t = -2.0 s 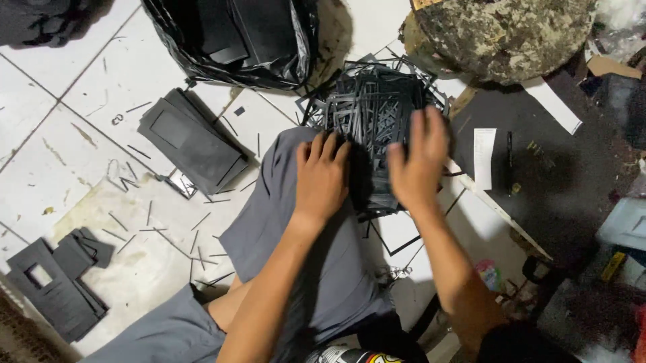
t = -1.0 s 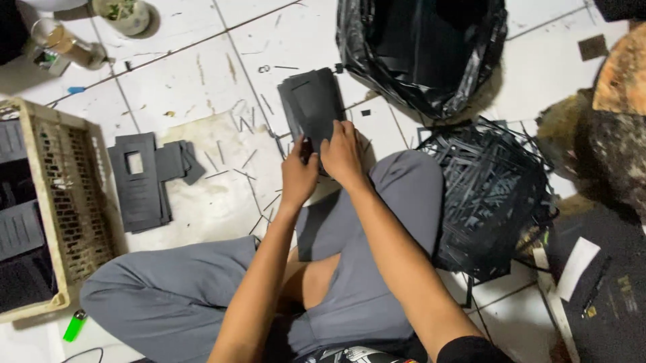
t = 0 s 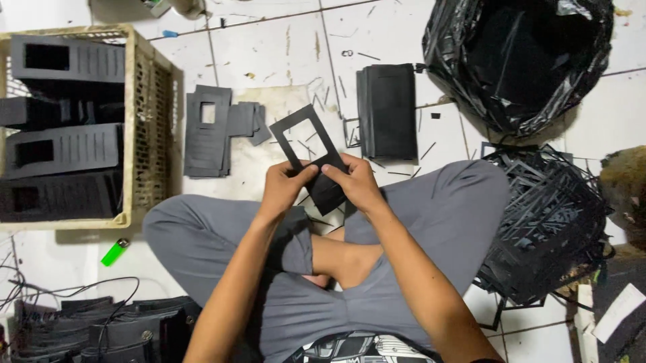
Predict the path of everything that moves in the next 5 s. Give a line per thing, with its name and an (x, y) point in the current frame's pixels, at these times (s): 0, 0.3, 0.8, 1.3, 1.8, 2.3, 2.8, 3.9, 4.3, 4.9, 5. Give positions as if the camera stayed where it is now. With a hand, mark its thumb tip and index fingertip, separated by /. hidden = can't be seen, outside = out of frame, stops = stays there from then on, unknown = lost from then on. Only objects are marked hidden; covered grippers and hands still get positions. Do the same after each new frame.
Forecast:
black slotted wallet panel with window: (316, 158) (317, 164) (309, 160) (306, 158) (303, 154) (300, 161) (307, 159) (301, 154) stops

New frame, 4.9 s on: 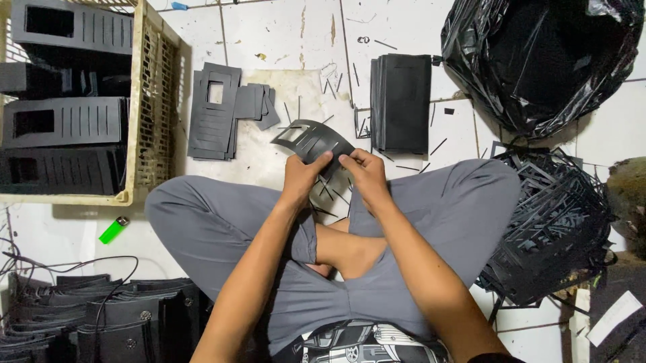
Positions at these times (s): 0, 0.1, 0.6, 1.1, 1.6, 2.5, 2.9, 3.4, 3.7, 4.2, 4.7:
black slotted wallet panel with window: (316, 143) (315, 144) (311, 141) (314, 140) (311, 142) (302, 137) (312, 138) (314, 139) (312, 139) (325, 148) (336, 146)
left hand: (332, 153)/(327, 153) (332, 155)/(327, 154) (334, 159)/(332, 158) (334, 158)/(329, 160) (329, 157)/(326, 160) (331, 160)/(326, 159) (329, 156)/(323, 155) (334, 156)/(327, 161) (323, 151)/(320, 153) (317, 154)/(321, 162) (325, 153)/(314, 154)
right hand: (343, 159)/(342, 165) (341, 158)/(340, 161) (343, 159)/(341, 160) (340, 160)/(339, 160) (338, 162)/(335, 162) (341, 164)/(340, 161) (348, 163)/(346, 150) (344, 161)/(339, 155) (354, 162)/(351, 161) (345, 158)/(344, 152) (353, 159)/(352, 144)

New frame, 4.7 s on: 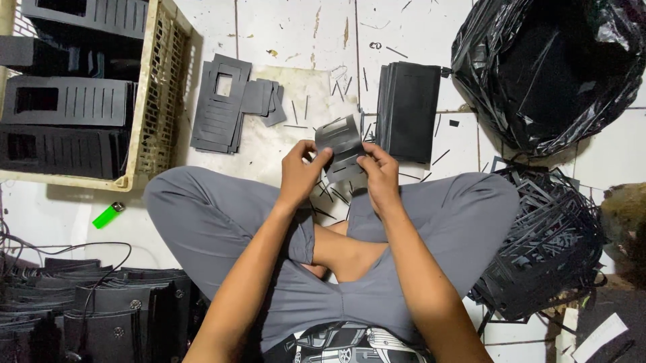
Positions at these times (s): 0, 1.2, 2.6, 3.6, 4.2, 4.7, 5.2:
black slotted wallet panel with window: (341, 147) (334, 142) (337, 142) (334, 143) (322, 139) (326, 143) (340, 140)
left hand: (331, 153)/(319, 154) (335, 159)/(332, 154) (341, 156)/(337, 158) (323, 151)/(327, 150) (309, 146)/(315, 148) (314, 151)/(324, 152) (323, 150)/(331, 150)
right hand: (358, 161)/(357, 147) (345, 157)/(345, 156) (352, 158)/(348, 159) (333, 164)/(334, 151) (353, 152)/(357, 154) (334, 168)/(335, 159) (334, 175)/(336, 166)

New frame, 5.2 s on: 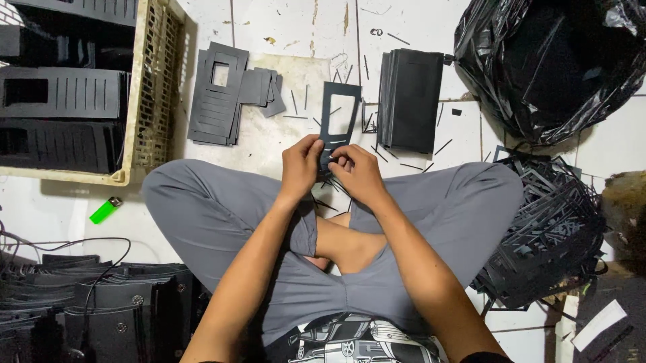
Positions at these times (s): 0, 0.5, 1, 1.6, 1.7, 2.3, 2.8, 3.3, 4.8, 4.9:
black slotted wallet panel with window: (337, 131) (345, 134) (338, 134) (339, 133) (337, 133) (326, 120) (332, 119) (336, 125) (289, 126) (262, 112)
left hand: (320, 142)/(328, 142) (324, 144)/(331, 142) (322, 142)/(329, 140) (324, 142)/(328, 137) (324, 142)/(327, 137) (306, 134)/(312, 129) (332, 153)/(317, 124) (332, 150)/(322, 126) (258, 132)/(262, 125) (228, 122)/(231, 116)
right hand: (332, 167)/(334, 158) (337, 164)/(340, 159) (337, 164)/(339, 161) (338, 163)/(338, 158) (339, 162)/(341, 156) (359, 144)/(354, 142) (350, 152)/(346, 145) (346, 151)/(342, 148) (301, 149)/(301, 137) (275, 140)/(278, 126)

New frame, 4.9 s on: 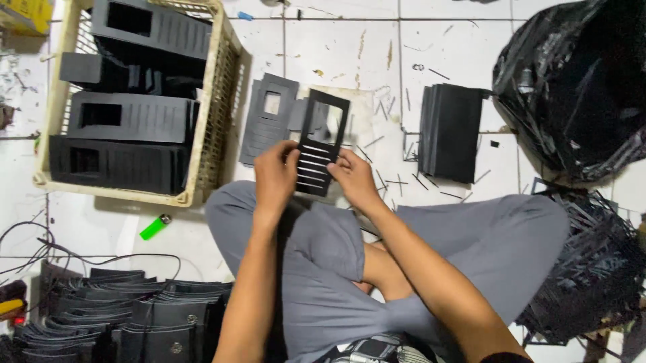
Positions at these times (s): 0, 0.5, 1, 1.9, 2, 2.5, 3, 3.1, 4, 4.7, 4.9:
black slotted wallet panel with window: (320, 142) (263, 120) (279, 122) stops
black slotted wallet panel with window: (455, 133) (455, 133) (444, 141) (415, 162) (401, 174) (386, 171) (383, 164) (385, 166) (382, 168) (375, 161) (379, 170)
left hand: (296, 152)/(298, 146) (255, 138)/(250, 127) (415, 169)/(418, 154) (410, 165)/(408, 166) (405, 176)/(401, 171) (395, 181)/(392, 177) (389, 174)/(386, 171) (394, 181)/(387, 177) (396, 179)/(389, 180) (392, 174)/(382, 175) (393, 179)/(385, 180)
right hand: (330, 168)/(332, 155) (328, 164)/(322, 154) (467, 165)/(466, 157) (432, 179)/(432, 168) (421, 187)/(419, 175) (400, 182)/(401, 187) (403, 184)/(401, 184) stops

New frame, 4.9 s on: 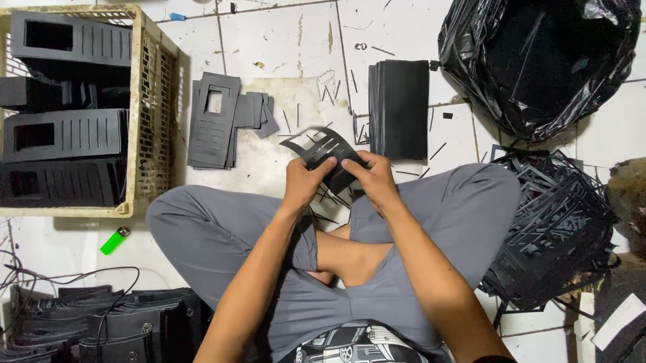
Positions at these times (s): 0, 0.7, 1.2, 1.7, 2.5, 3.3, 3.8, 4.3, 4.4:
black slotted wallet panel with window: (326, 154) (325, 149) (318, 156) (322, 147) (319, 146) (319, 147) (318, 148) (308, 142) (311, 145)

